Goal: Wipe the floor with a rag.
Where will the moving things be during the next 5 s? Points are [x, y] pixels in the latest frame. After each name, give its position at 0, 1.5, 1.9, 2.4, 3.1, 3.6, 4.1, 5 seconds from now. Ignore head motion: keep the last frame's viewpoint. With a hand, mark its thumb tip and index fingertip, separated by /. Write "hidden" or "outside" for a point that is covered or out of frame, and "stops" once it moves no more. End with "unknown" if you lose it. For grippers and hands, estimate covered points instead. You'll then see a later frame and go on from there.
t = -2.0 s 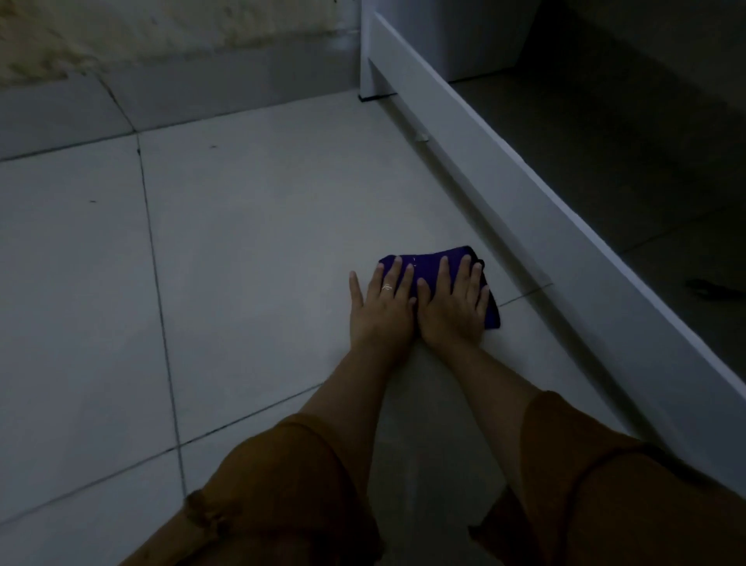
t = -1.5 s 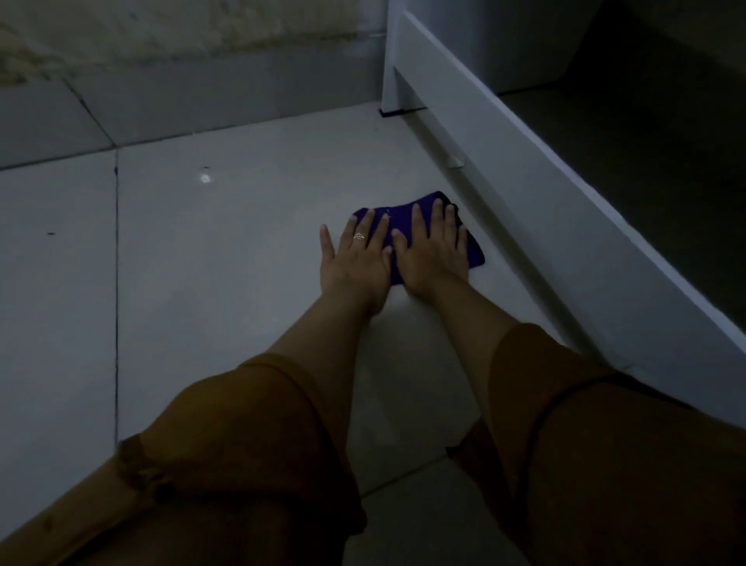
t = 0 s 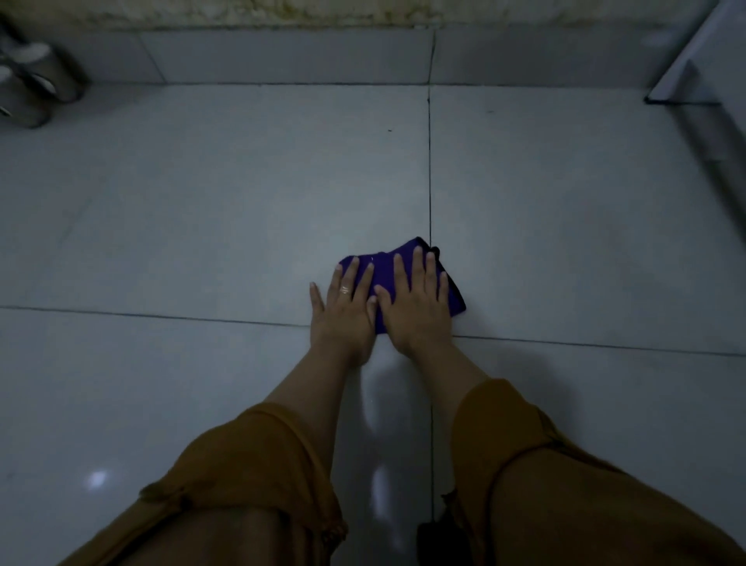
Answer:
purple rag: [396, 286] [395, 201] [393, 146] [390, 152] [334, 284] [308, 313] [311, 194] [311, 153]
left hand: [369, 295]/[362, 260] [370, 202]/[368, 175] [372, 145]/[368, 123] [368, 152]/[365, 132] [304, 286]/[302, 253] [284, 306]/[278, 278] [289, 190]/[286, 168] [293, 153]/[287, 135]
right hand: [381, 284]/[403, 250] [389, 199]/[405, 173] [387, 142]/[401, 121] [382, 150]/[397, 127] [322, 284]/[344, 249] [295, 314]/[315, 274] [304, 191]/[319, 167] [304, 152]/[316, 129]

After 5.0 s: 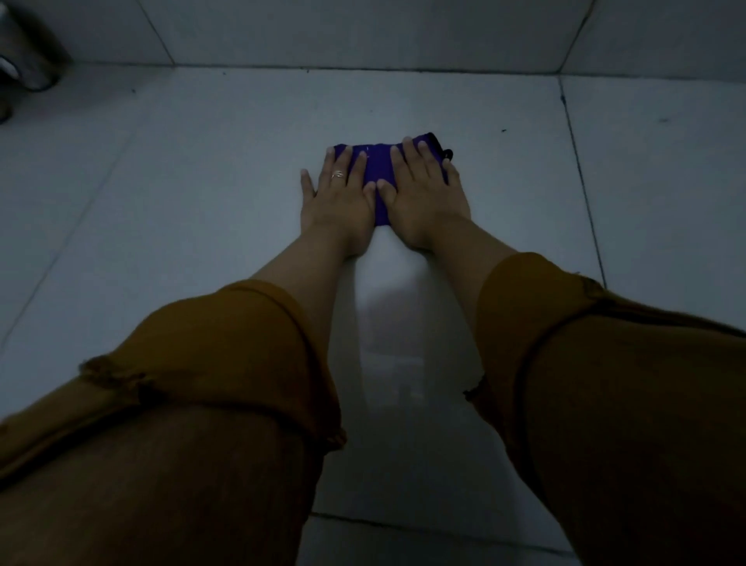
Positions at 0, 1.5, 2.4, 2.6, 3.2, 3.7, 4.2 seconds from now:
purple rag: [393, 181] [280, 319] [177, 201] [130, 235] [116, 361] [218, 518] [210, 525]
left hand: [367, 182]/[356, 151] [244, 325]/[230, 276] [142, 211]/[130, 177] [91, 247]/[77, 212] [74, 382]/[51, 337] [174, 546]/[140, 480] [163, 560]/[130, 489]
right hand: [385, 180]/[400, 143] [260, 324]/[283, 268] [154, 201]/[170, 162] [100, 237]/[116, 191] [82, 377]/[101, 313] [187, 550]/[202, 455] [178, 552]/[194, 457]

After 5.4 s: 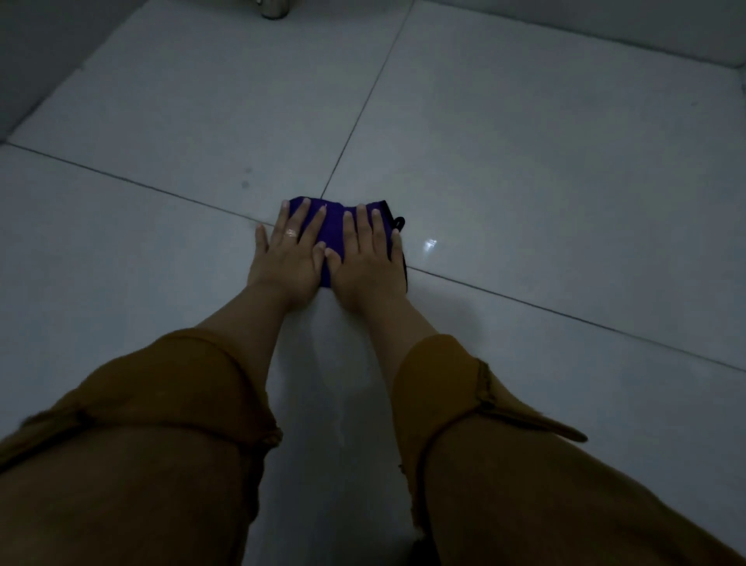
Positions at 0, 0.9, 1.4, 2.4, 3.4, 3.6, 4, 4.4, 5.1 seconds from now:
purple rag: [345, 245] [727, 386] outside outside [313, 228] [309, 216] [304, 181] [315, 96] [317, 78]
left hand: [319, 240]/[315, 203] [717, 379]/[712, 331] outside [734, 428]/[728, 376] [293, 226]/[291, 190] [292, 215]/[290, 180] [289, 177]/[287, 146] [301, 95]/[301, 71] [304, 78]/[302, 54]
right hand: [333, 245]/[352, 209] [719, 388]/[745, 348] outside [743, 434]/outside [294, 227]/[319, 189] [292, 215]/[315, 179] [290, 180]/[313, 147] [303, 95]/[324, 69] [307, 77]/[327, 52]

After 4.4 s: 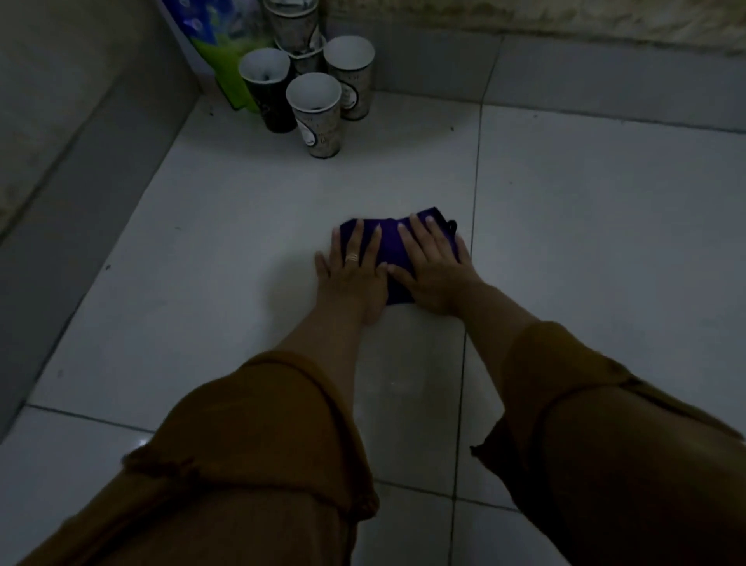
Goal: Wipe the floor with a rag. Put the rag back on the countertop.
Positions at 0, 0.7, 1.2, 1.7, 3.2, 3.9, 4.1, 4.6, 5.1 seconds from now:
purple rag: [399, 258] [394, 231] [395, 393] [368, 480] [338, 414] [334, 491] [345, 521] hidden hidden
left hand: [383, 261]/[373, 226] [381, 236]/[370, 202] [375, 401]/[357, 353] [348, 489]/[327, 432] [314, 424]/[302, 371] [263, 505]/[277, 480] [226, 559]/[257, 505] unknown
right hand: [388, 264]/[402, 221] [386, 237]/[400, 197] [383, 406]/[395, 344] [352, 495]/[367, 419] [334, 437]/[339, 369] [360, 478]/[386, 447] [398, 438]/[398, 428] unknown

